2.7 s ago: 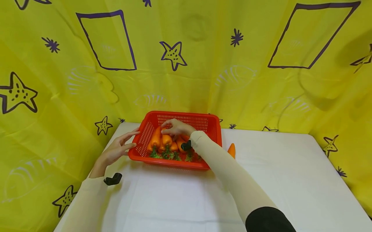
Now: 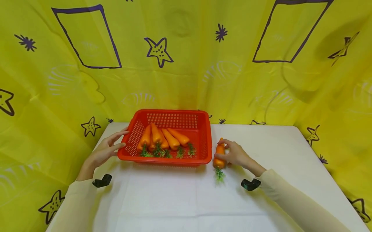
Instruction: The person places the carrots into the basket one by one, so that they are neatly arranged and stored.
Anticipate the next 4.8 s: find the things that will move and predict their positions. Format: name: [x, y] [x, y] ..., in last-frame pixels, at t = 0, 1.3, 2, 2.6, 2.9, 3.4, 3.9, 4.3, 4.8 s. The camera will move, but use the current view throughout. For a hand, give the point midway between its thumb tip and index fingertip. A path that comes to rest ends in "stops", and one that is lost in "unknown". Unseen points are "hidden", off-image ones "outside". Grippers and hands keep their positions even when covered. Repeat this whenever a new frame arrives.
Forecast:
orange toy carrot with green leaves: [220, 155] [222, 155] [234, 139] [235, 128] [232, 128] [209, 127] [185, 127] [172, 129] [166, 132]
right hand: [219, 150] [221, 153] [233, 136] [234, 126] [231, 126] [208, 125] [184, 125] [172, 128] [165, 131]

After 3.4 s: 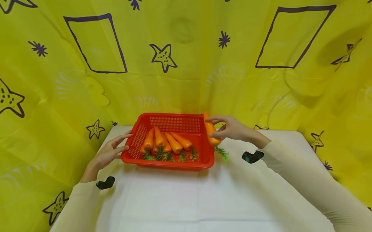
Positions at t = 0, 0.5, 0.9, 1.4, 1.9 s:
orange toy carrot with green leaves: [212, 130] [189, 130] [176, 132] [170, 136] [169, 139]
right hand: [211, 129] [187, 129] [175, 131] [168, 134] [165, 136]

